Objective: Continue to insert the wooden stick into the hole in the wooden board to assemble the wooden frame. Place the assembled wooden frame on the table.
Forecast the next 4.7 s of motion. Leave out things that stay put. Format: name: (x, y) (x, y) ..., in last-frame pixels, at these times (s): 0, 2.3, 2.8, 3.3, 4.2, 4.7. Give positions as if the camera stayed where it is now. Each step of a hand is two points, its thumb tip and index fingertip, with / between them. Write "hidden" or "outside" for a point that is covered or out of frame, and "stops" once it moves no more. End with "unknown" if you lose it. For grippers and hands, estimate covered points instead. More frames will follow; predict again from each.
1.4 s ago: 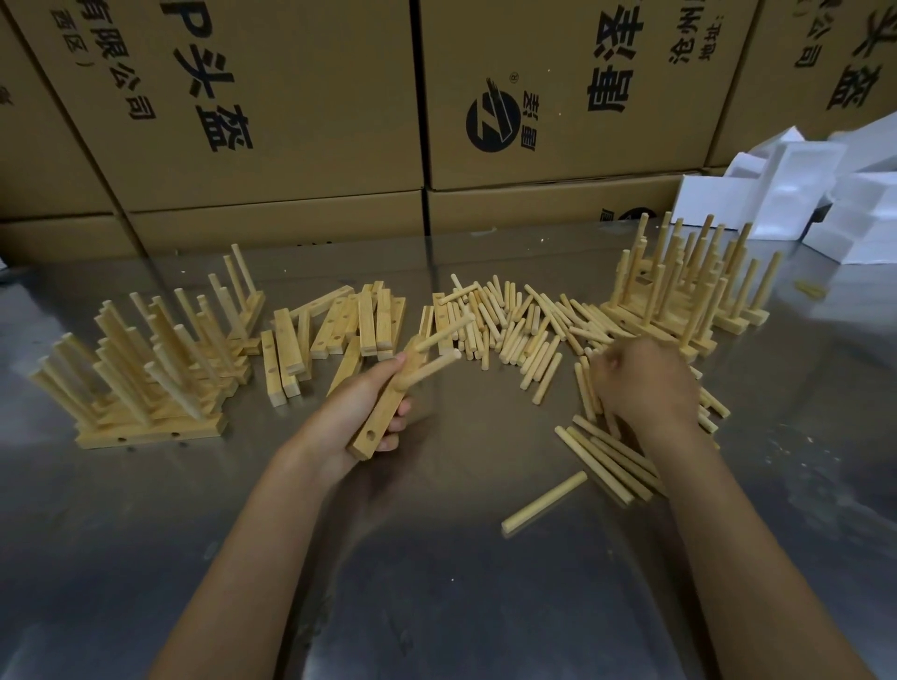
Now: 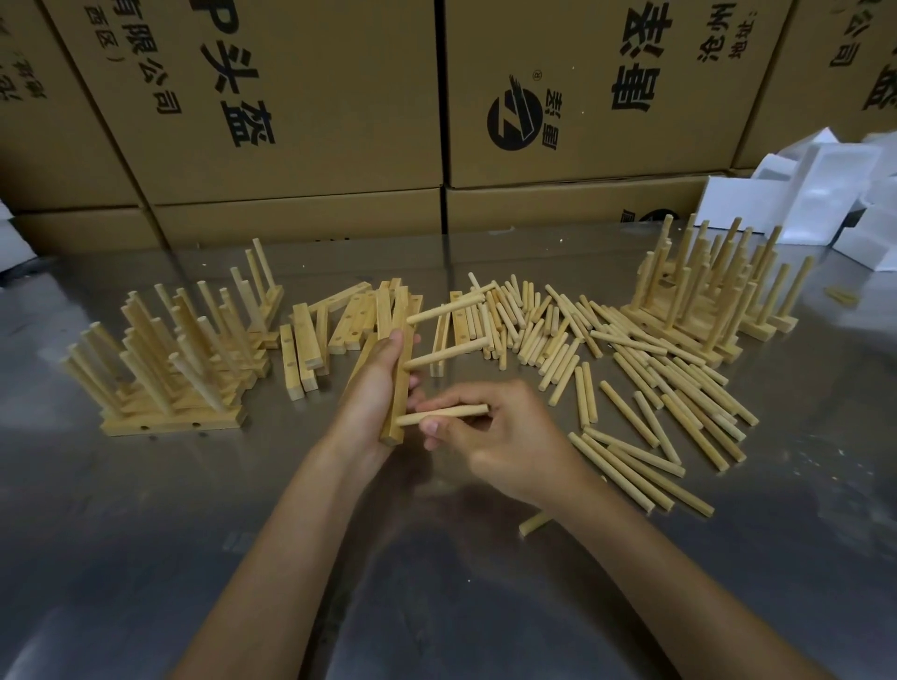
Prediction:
wooden board with two pegs: (399, 386) (181, 400) (190, 398) stops
wooden board with three holes: (399, 308) (399, 308) (398, 307) (413, 304) (414, 392) (414, 395)
round wooden stick: (443, 414) (223, 359) stops
right hand: (426, 418)/(415, 411) (237, 392)/(247, 379) (398, 326)/(400, 315) (432, 329)/(424, 309) (570, 365)/(566, 361) (576, 366)/(585, 352)

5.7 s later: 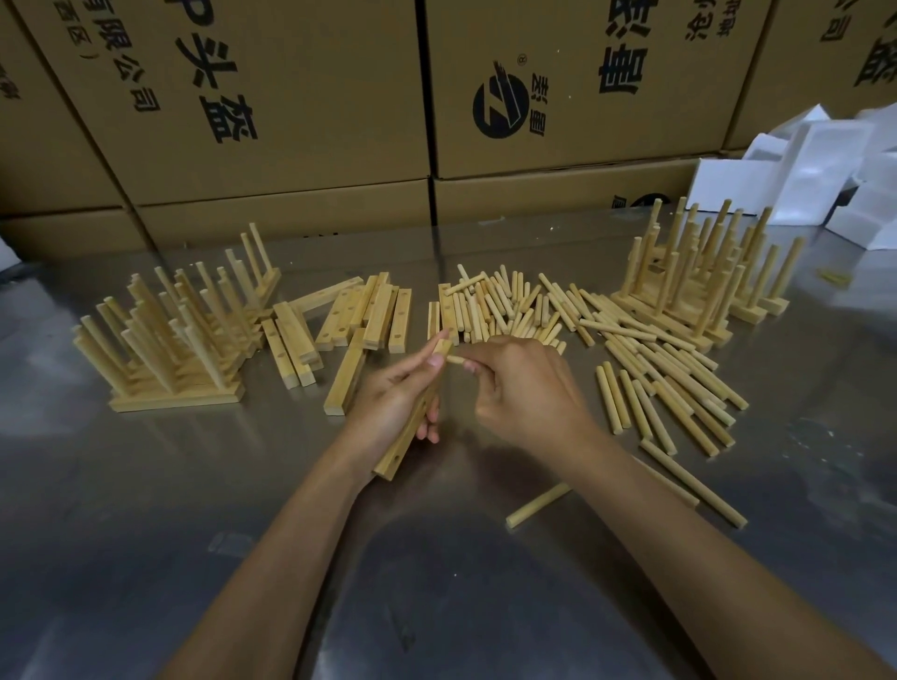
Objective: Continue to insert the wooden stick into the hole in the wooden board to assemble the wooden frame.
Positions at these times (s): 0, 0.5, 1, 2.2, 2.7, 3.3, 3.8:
wooden board with three holes: (413, 409) (420, 408) (398, 397) (391, 392) (397, 398) (404, 397) (386, 397)
round wooden stick: (471, 365) (478, 361) (460, 336) (431, 311) (450, 328) (463, 337) (433, 327)
round wooden stick: hidden hidden (548, 372) (449, 358) (443, 388) (453, 387) (435, 367)
left hand: (442, 354)/(454, 327) (446, 356)/(456, 325) (411, 346)/(417, 326) (396, 342)/(415, 345) (399, 342)/(411, 327) (409, 337)/(421, 317) (387, 346)/(395, 334)
right hand: (476, 362)/(456, 361) (475, 356)/(463, 360) (561, 377)/(540, 366) (436, 362)/(450, 358) (438, 390)/(418, 388) (439, 389)/(426, 384) (543, 386)/(531, 378)

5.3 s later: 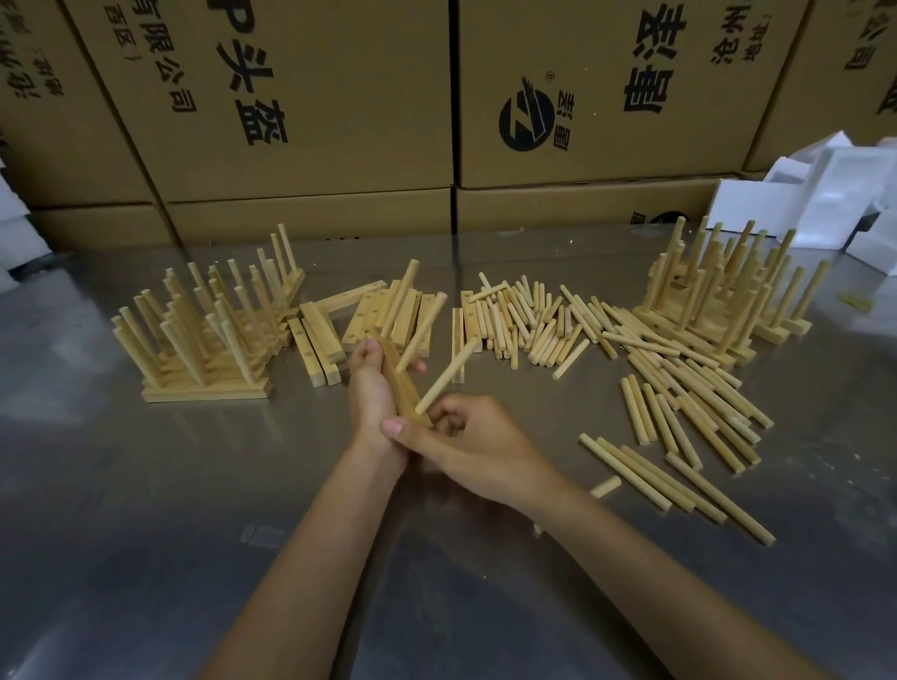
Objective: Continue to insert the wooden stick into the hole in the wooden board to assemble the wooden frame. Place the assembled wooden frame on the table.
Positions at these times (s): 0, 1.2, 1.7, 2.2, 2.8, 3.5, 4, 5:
wooden board with three holes: (402, 386) (199, 410) stops
wooden board with three holes: (458, 344) (458, 344) (458, 344) (448, 338) (444, 373) (440, 388) (459, 394) (464, 401)
round wooden stick: (399, 299) (220, 371) (235, 363) stops
round wooden stick: (421, 332) (166, 374) (174, 372) stops
round wooden stick: (447, 376) (111, 376) stops
round wooden stick: hidden hidden hidden hidden (565, 364) (554, 353) (526, 367) (535, 367)
left hand: (373, 343)/(395, 338) (413, 350)/(424, 344) (426, 373)/(436, 365) (426, 358)/(427, 346) (453, 345)/(457, 345) (455, 360)/(469, 341) (481, 369)/(496, 327) (483, 374)/(497, 334)
right hand: (383, 426)/(415, 446) (239, 405)/(254, 388) (350, 327)/(338, 337) (455, 363)/(477, 389) (575, 366)/(557, 343) (564, 358)/(550, 336) (519, 362)/(505, 357) (528, 364)/(513, 355)

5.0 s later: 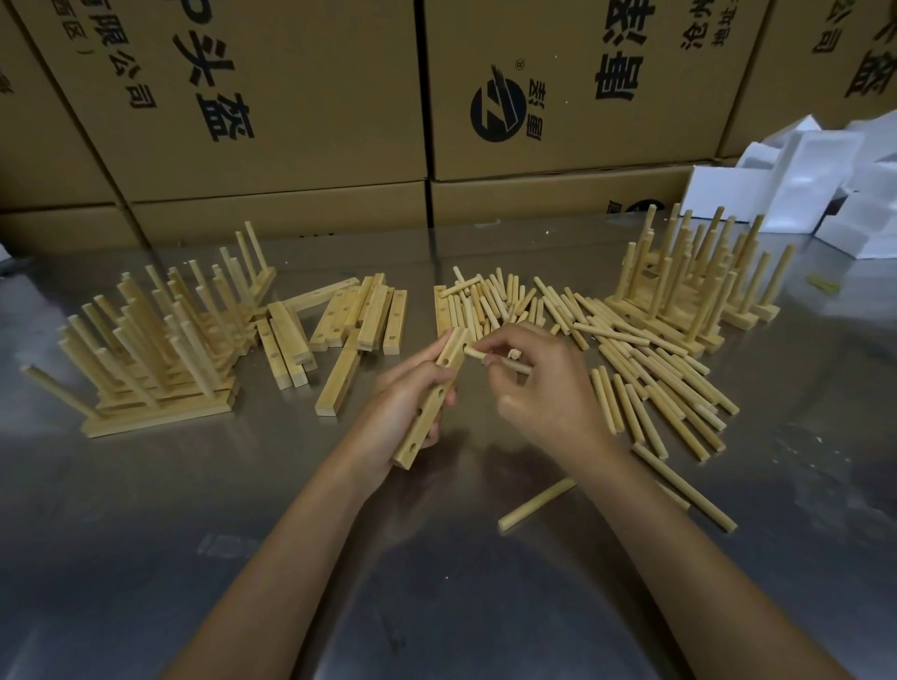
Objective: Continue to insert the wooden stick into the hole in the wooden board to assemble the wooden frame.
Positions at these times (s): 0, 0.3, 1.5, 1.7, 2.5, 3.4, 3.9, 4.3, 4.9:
wooden board with three holes: (430, 398) (435, 400) (397, 388) (399, 389) (402, 389) (413, 387) (385, 382) (390, 383) (394, 384)
round wooden stick: (499, 362) (499, 362) (448, 328) (452, 328) (466, 337) (481, 336) (433, 324) (435, 325) (441, 338)
round wooden stick: (612, 400) (612, 400) (612, 400) (612, 409) (452, 381) (470, 379) (435, 357) (438, 355) (441, 372)
round wooden stick: hidden hidden hidden hidden (642, 423) (642, 423) (644, 424) (515, 380) (435, 419)
left hand: (447, 370)/(462, 329) (448, 372)/(463, 327) (410, 352)/(410, 328) (415, 351)/(413, 330) (413, 343)/(420, 325) (424, 342)/(432, 317) (387, 340)/(389, 324) (389, 346)/(394, 332) (393, 346)/(393, 328)
right hand: (492, 359)/(477, 350) (492, 361)/(477, 351) (617, 388)/(633, 398) (604, 391)/(625, 403) (451, 385)/(442, 379) (453, 378)/(449, 379) (627, 401)/(643, 406) (502, 376)/(503, 383) (419, 417)/(413, 417)

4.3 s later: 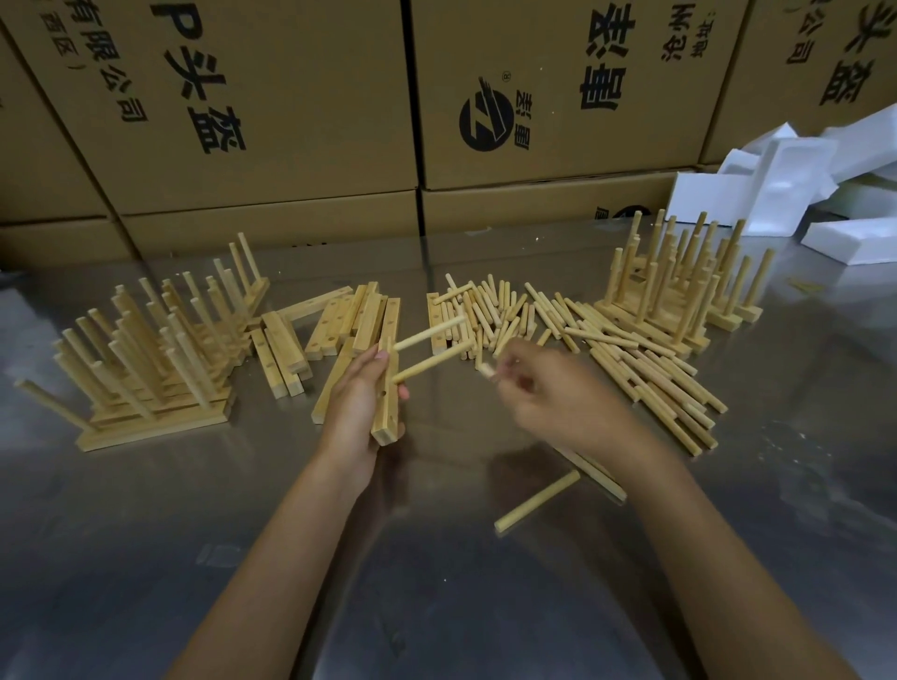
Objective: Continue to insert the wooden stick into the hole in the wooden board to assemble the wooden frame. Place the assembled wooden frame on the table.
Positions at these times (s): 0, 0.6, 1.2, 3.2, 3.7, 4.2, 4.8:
wooden board with three holes: (385, 390) (389, 391) (394, 388) (134, 433) (152, 414) (160, 412) (160, 412)
round wooden stick: (429, 332) (435, 344) (437, 328) (165, 387) (189, 368) stops
round wooden stick: (432, 362) (435, 378) (436, 366) (108, 393) (132, 373) stops
round wooden stick: (507, 384) (430, 424) (445, 410) (49, 396) (74, 379) stops
right hand: (495, 381)/(496, 387) (415, 423)/(409, 423) (420, 405)/(416, 389) (175, 424)/(194, 403) (212, 405)/(222, 398) (456, 345)/(442, 350) (554, 347)/(539, 354)

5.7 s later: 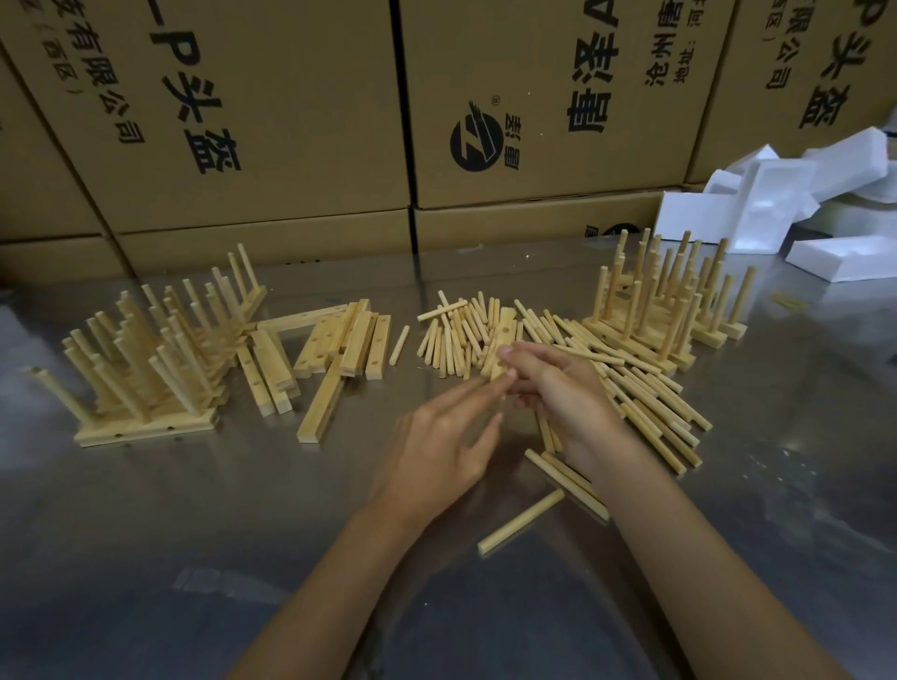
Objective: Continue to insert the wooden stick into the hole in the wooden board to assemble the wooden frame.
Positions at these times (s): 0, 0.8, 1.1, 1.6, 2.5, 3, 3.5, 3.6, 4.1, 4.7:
wooden board with three holes: (503, 346) (383, 407) (383, 411) (393, 421) (396, 430) (372, 414) (376, 413) (376, 413) (394, 412) (405, 419)
round wooden stick: hidden (461, 358) (466, 371) (459, 376) (468, 382) (430, 356) (418, 337) (418, 337) (450, 345) (472, 369)
round wooden stick: (542, 421) (542, 421) (542, 421) (542, 421) (542, 421) (542, 421) (542, 409) (538, 407) (426, 411) (444, 413)
left hand: (497, 416)/(509, 366) (375, 373)/(403, 377) (376, 374)/(402, 365) (409, 362)/(422, 343) (419, 374)/(438, 354) (377, 366)/(396, 353) (380, 369)/(394, 369) (381, 371)/(396, 374) (401, 369)/(414, 354) (416, 375)/(421, 345)
right hand: (499, 348)/(501, 346) (441, 351)/(461, 364) (468, 350)/(472, 357) (468, 381)/(444, 363) (469, 384)/(453, 384) (540, 371)/(545, 384) (530, 413)/(543, 419) (527, 408)/(538, 412) (417, 409)/(415, 406) (439, 409)/(424, 416)

